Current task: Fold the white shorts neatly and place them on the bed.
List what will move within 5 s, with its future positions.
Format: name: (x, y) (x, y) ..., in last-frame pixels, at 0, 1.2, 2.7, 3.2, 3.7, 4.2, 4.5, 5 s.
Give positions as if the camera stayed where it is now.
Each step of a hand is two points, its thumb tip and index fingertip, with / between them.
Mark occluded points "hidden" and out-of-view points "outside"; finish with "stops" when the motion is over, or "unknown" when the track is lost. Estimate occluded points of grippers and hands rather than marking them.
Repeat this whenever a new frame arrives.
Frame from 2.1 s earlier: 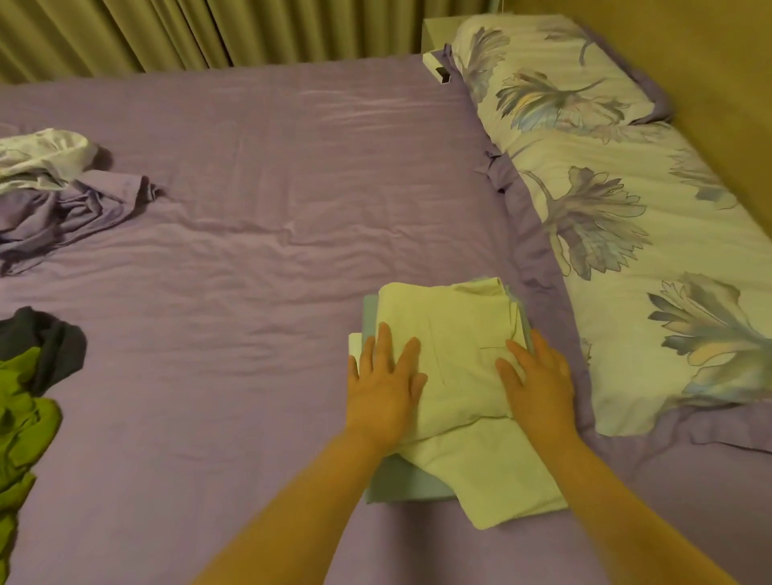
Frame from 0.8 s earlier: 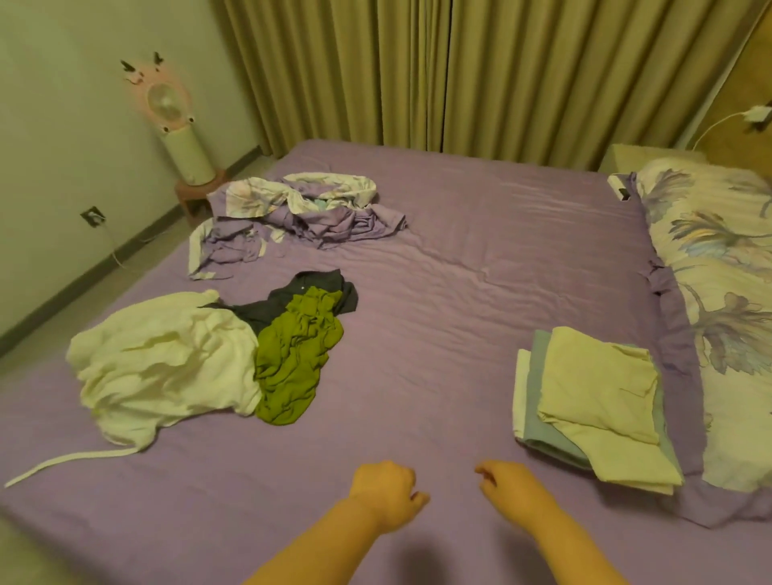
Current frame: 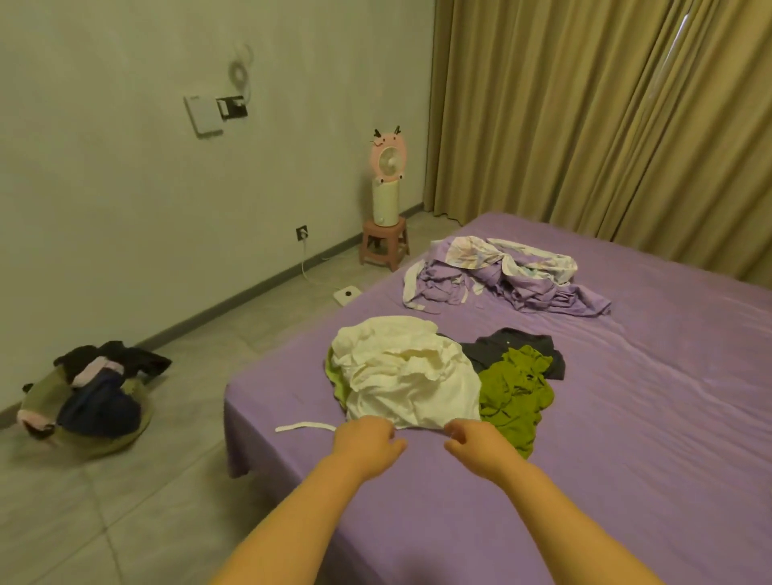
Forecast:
white drawstring shorts: (410, 384) (405, 388) (504, 341) (590, 347) (526, 357) (479, 361) (514, 426) (639, 531)
left hand: (405, 436)/(386, 439) (365, 355)/(364, 355) (551, 236)/(551, 247) (644, 184)/(656, 191) (590, 205)/(592, 210) (520, 227)/(525, 218) (503, 284)/(499, 278) (619, 373)/(602, 363)
right hand: (447, 439)/(442, 428) (417, 362)/(421, 354) (533, 318)/(548, 310) (665, 381)/(683, 387) (539, 373)/(558, 379) (554, 353)/(548, 365) (604, 349)/(610, 352) outside

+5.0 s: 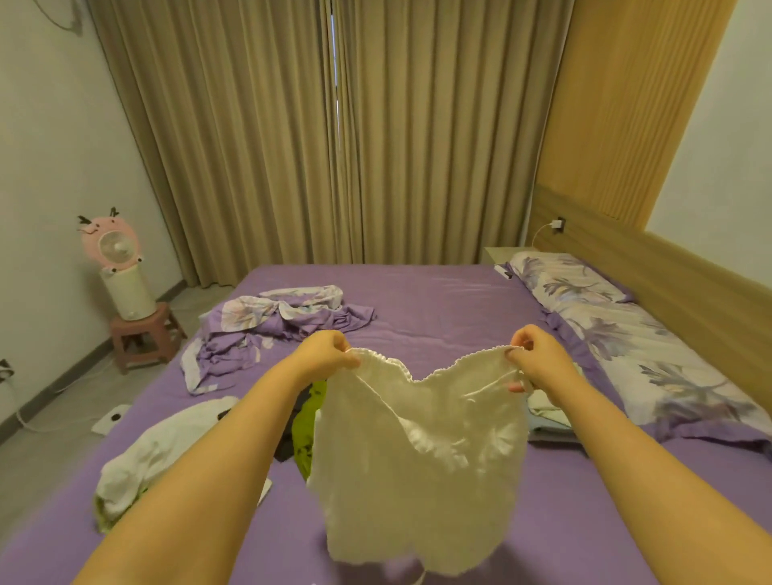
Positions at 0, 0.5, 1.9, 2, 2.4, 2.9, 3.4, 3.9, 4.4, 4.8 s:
white drawstring shorts: (422, 461) (524, 443) (455, 473) (452, 473) (458, 465) (460, 455) (464, 454) (462, 458) stops
left hand: (356, 358)/(340, 357) (441, 365)/(439, 373) (406, 400)/(396, 406) (409, 403)/(399, 410) (407, 403)/(403, 398) (469, 422)/(469, 423) (471, 415)/(470, 416) (475, 424)/(471, 419) stops
right hand: (512, 351)/(512, 350) (607, 394)/(594, 390) (491, 411)/(494, 416) (486, 411)/(487, 415) (484, 407)/(484, 401) (475, 418)/(473, 421) (475, 414)/(475, 418) (487, 419)/(481, 417) (476, 423)/(474, 422) (475, 429)/(474, 430)

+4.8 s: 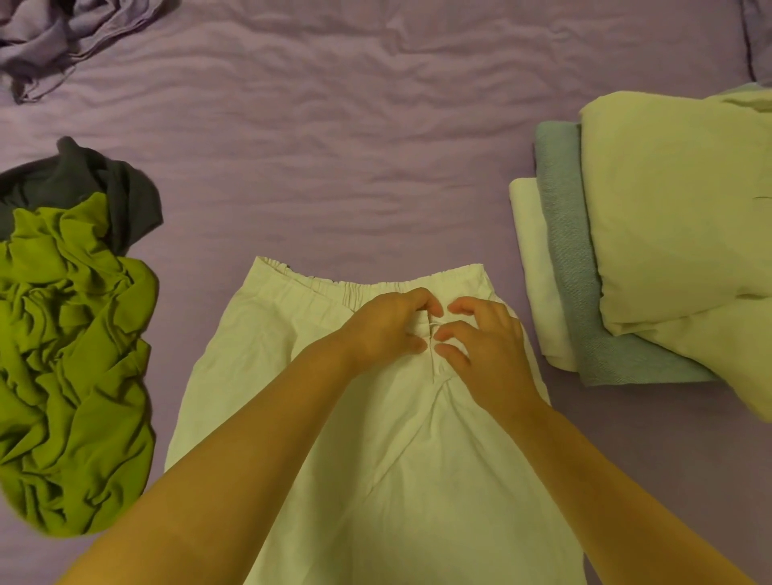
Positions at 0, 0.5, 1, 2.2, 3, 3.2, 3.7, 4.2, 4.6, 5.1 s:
left hand: (429, 341)/(440, 310) (432, 335)/(446, 298) (419, 341)/(435, 301) (442, 317)/(458, 273) (432, 328)/(444, 273) (432, 328)/(437, 274) (438, 342)/(448, 291) (421, 314)/(416, 308) (430, 342)/(428, 336) (421, 334)/(420, 331)
right hand: (437, 344)/(435, 339) (444, 318)/(442, 323) (444, 319)/(447, 330) (446, 316)/(447, 328) (449, 328)/(442, 319) (449, 325)/(439, 315) (442, 329)/(438, 329) (441, 311)/(442, 281) (447, 315)/(454, 318) (429, 312)/(421, 308)

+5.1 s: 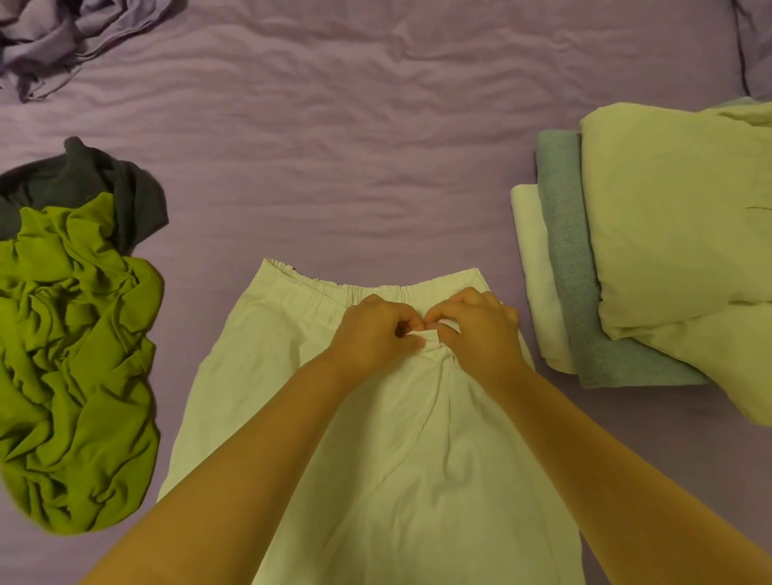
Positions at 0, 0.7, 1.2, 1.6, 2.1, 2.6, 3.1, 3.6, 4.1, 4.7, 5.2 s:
white drawstring shorts: (388, 446) (388, 443) (388, 442) (390, 443) (391, 442) (391, 441) (393, 441) (395, 439) (389, 443) (387, 438) (368, 463)
left hand: (425, 336)/(423, 333) (434, 315)/(422, 303) (426, 324)/(412, 330) (427, 321)/(417, 321) (417, 311)/(425, 318) (438, 321)/(428, 320) (440, 318)/(429, 323) (432, 329)/(420, 328) (429, 314)/(420, 277) (361, 287)/(347, 271) (330, 419)/(314, 369)
right hand: (432, 314)/(424, 311) (431, 315)/(442, 317) (442, 314)/(434, 315) (434, 319)/(431, 316) (436, 317)/(433, 311) (443, 312)/(437, 310) (446, 313)/(440, 326) (444, 312)/(439, 323) (439, 320)/(429, 306) (437, 303)/(452, 287) (378, 465)/(385, 407)

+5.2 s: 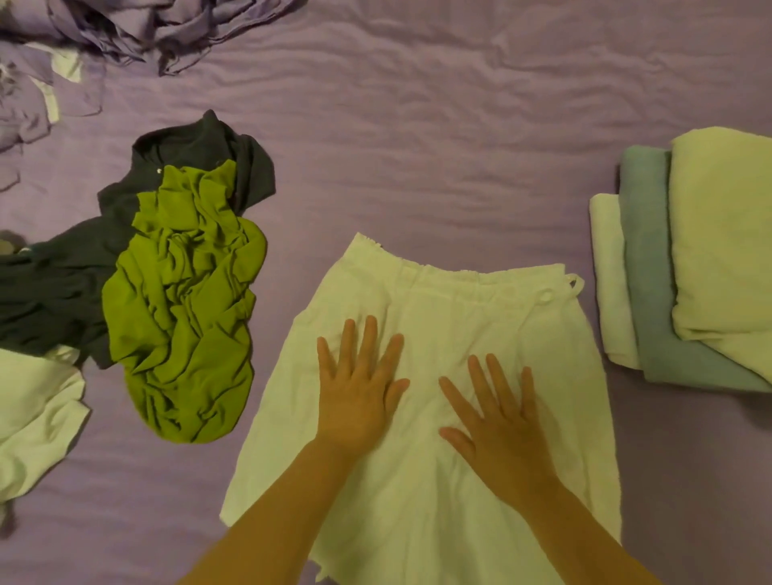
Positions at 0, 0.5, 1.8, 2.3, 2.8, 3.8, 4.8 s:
white drawstring shorts: (434, 422) (433, 435) (467, 485) (514, 464) (522, 463) (442, 431) (452, 491)
left hand: (404, 379)/(392, 335) (318, 388)/(273, 345) (437, 524)/(442, 462) (616, 583)/(615, 514) (477, 337)/(446, 320) (358, 343)/(346, 333) outside
right hand: (443, 425)/(450, 377) (436, 487)/(448, 438) (483, 373)/(464, 338) (587, 405)/(621, 344) (629, 461)/(631, 437) (510, 380)/(524, 351) (574, 532)/(577, 506)

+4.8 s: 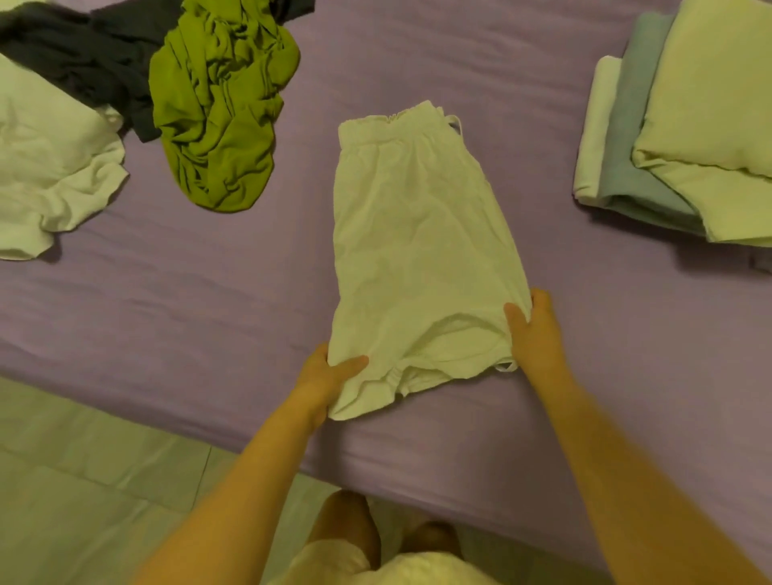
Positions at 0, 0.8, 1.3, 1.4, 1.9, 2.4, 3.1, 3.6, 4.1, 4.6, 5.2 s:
white drawstring shorts: (425, 265) (420, 306) (420, 306) (421, 306) (409, 320) (417, 309) (419, 309) (423, 313) stops
left hand: (375, 356)/(352, 343) (331, 349)/(331, 334) (376, 370)/(348, 338) (376, 361)/(347, 338) (290, 375)/(314, 368) (316, 371)/(312, 373) (352, 405)/(352, 350) (345, 407)/(342, 413) (375, 376)/(377, 372) (438, 347)/(437, 299) (387, 216)/(381, 170)
right hand: (512, 301)/(519, 293) (416, 341)/(410, 363) (410, 325)/(409, 356) (406, 323)/(401, 344) (352, 386)/(354, 389) (456, 398)/(452, 364) (500, 396)/(488, 383) (488, 409)/(476, 389) (502, 399)/(497, 385) (500, 336)/(534, 309) (429, 267)/(443, 258)

